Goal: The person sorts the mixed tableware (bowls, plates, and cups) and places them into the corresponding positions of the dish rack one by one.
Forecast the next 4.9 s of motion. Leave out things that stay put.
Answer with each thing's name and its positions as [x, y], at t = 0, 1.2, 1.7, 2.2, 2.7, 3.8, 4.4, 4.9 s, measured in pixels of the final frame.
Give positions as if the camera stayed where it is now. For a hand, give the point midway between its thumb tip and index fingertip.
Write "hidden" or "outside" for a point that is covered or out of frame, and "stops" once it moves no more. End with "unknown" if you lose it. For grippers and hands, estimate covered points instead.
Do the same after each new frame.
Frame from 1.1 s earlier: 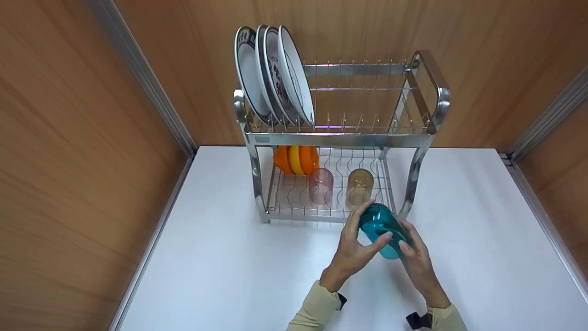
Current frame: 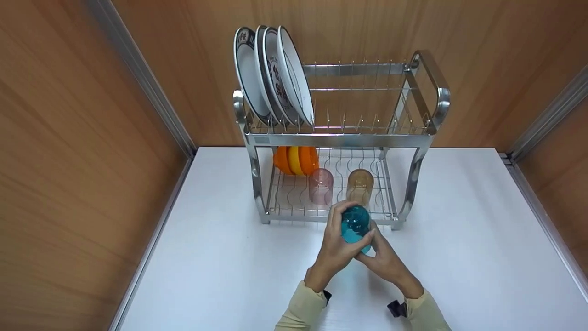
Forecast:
teal plastic cup: [356, 228] [307, 199] [294, 187] [293, 185] [292, 185] stops
left hand: [361, 218] [309, 193] [293, 180] [290, 178] [289, 177] [290, 177] [284, 178] [285, 177]
right hand: [351, 230] [368, 225] [375, 226] [377, 235] [381, 246] [389, 258] stops

